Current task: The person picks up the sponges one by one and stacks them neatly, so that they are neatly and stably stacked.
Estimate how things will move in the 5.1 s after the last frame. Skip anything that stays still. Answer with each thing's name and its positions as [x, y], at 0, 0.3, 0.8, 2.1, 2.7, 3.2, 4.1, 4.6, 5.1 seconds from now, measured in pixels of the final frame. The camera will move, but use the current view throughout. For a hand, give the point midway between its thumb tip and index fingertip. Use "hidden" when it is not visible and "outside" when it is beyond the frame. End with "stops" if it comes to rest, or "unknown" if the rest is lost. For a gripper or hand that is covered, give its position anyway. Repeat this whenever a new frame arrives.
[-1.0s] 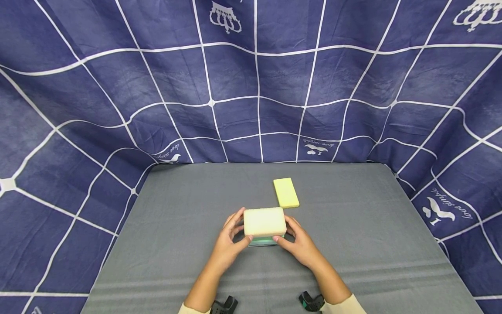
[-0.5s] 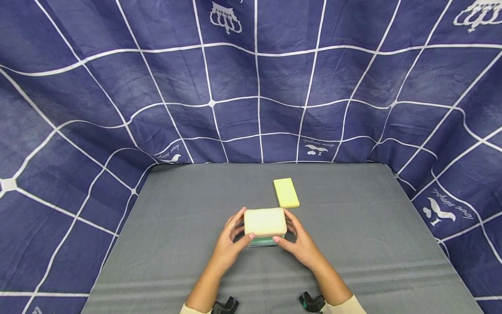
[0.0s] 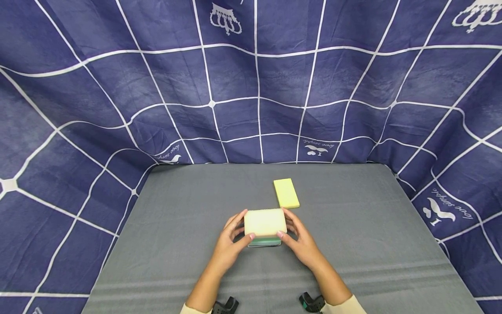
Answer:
right hand: [279, 223] [278, 223] [283, 219] [288, 199] [288, 200] [291, 200] [295, 198] stops

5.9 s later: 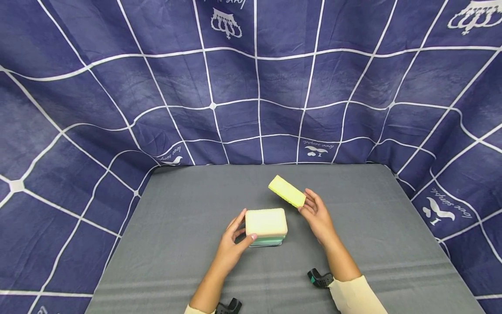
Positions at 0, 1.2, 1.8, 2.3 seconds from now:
bright yellow sponge: [287, 192] [270, 212] [267, 219] [267, 218]
right hand: [301, 200] [288, 214] [284, 220] [283, 218]

